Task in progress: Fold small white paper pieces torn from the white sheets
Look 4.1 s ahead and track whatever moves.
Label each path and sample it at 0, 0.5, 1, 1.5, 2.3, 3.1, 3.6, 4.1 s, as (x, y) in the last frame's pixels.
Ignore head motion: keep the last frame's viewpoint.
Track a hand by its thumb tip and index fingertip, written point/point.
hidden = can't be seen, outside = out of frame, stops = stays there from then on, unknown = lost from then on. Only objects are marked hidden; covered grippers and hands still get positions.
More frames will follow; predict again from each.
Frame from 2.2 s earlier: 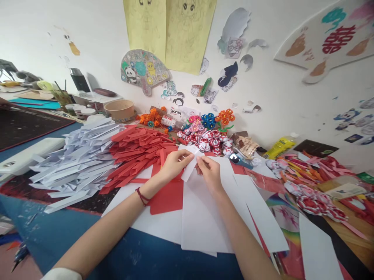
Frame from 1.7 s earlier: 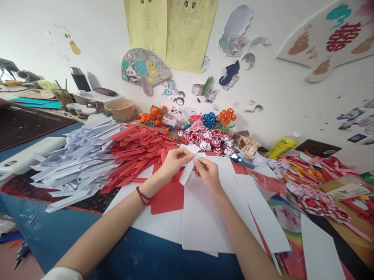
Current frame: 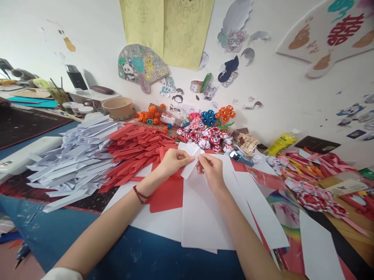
small white folded paper piece: (191, 164) (192, 164) (195, 162) (202, 158) (194, 164) (208, 156) (201, 157) (197, 162)
left hand: (198, 158)/(191, 165) (196, 158)/(191, 164) (199, 162)/(191, 167) (200, 162)/(194, 167) (197, 157)/(191, 165) (195, 156)/(193, 163) (194, 157)/(193, 160) (190, 163)/(189, 166)
right hand: (200, 155)/(198, 166) (200, 155)/(199, 166) (204, 153)/(202, 165) (212, 150)/(209, 161) (203, 154)/(201, 167) (219, 149)/(216, 158) (208, 151)/(205, 161) (198, 161)/(200, 163)

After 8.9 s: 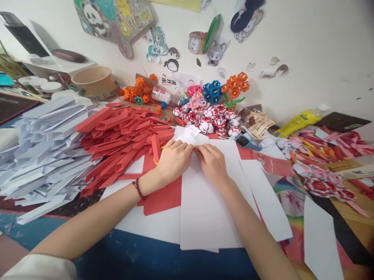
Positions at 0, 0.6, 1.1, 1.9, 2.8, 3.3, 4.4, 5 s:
small white folded paper piece: (196, 149) (199, 154) (208, 150) (199, 146) (199, 150) (198, 147) (208, 143) (208, 143)
left hand: (189, 151)/(188, 155) (193, 154)/(191, 158) (180, 145)/(180, 149) (189, 148)/(188, 151) (180, 148)/(183, 153) (175, 143)/(180, 148) (203, 158)/(198, 155) (202, 157)/(199, 155)
right hand: (197, 151)/(193, 152) (206, 153)/(200, 157) (225, 146)/(218, 149) (199, 151)/(197, 151) (200, 159)/(199, 161) (206, 156)/(205, 157) (202, 151)/(197, 147) (203, 151)/(197, 147)

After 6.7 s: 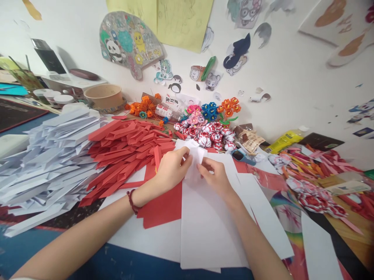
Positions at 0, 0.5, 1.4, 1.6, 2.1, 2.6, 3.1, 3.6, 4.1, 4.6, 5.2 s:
small white folded paper piece: (195, 164) (194, 177) (197, 187) (197, 189) (199, 189) (200, 190) stops
left hand: (191, 157)/(189, 161) (189, 166)/(185, 172) (191, 176)/(189, 181) (191, 176)/(188, 182) (190, 177)/(189, 182) (191, 177)/(189, 182) (190, 180)/(191, 181) (189, 182)/(193, 182) (188, 181)/(190, 181) (187, 181)/(192, 177) (187, 183)/(192, 177)
right hand: (197, 165)/(195, 166) (199, 173)/(205, 182) (203, 178)/(202, 179) (204, 177)/(200, 179) (205, 177)/(201, 180) (206, 179)/(199, 174) (207, 180)/(199, 177) (208, 180)/(198, 176) (210, 180)/(199, 175) (211, 180)/(199, 175) (214, 182)/(199, 174)

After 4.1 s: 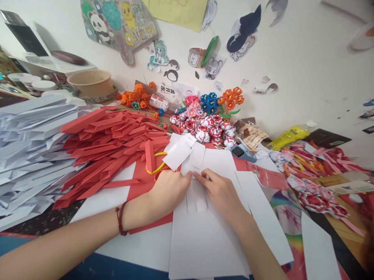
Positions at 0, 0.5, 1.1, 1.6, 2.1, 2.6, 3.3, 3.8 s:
left hand: (182, 180)/(184, 180) (180, 180)/(186, 176) (180, 182)/(187, 175) (179, 185)/(189, 171) (178, 186)/(189, 173) (180, 185)/(191, 175) (177, 188)/(187, 182) (184, 179)/(183, 180)
right hand: (206, 179)/(194, 174) (207, 179)/(194, 173) (210, 181)/(194, 172) (207, 181)/(194, 173) (209, 183)/(194, 173) (211, 182)/(199, 180) (209, 182)/(203, 186) (211, 188)/(194, 174)

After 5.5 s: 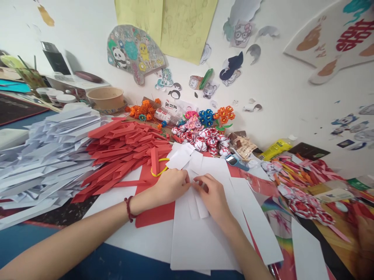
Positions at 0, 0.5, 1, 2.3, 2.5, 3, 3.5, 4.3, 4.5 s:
small white folded paper piece: (197, 198) (196, 198) (206, 183) (193, 193) (193, 194) (194, 196) stops
left hand: (188, 182)/(187, 184) (195, 180)/(192, 186) (195, 189)/(190, 190) (188, 179)/(184, 183) (188, 179)/(184, 183) (188, 185)/(186, 189) (188, 186)/(188, 187) (182, 186)/(190, 183) (181, 186)/(190, 182)
right hand: (196, 183)/(194, 182) (200, 179)/(199, 184) (218, 173)/(218, 181) (199, 182)/(202, 195) (200, 183)/(200, 187) (204, 184)/(203, 193) (203, 186)/(200, 190) (203, 187)/(197, 186) (202, 187)/(195, 183)

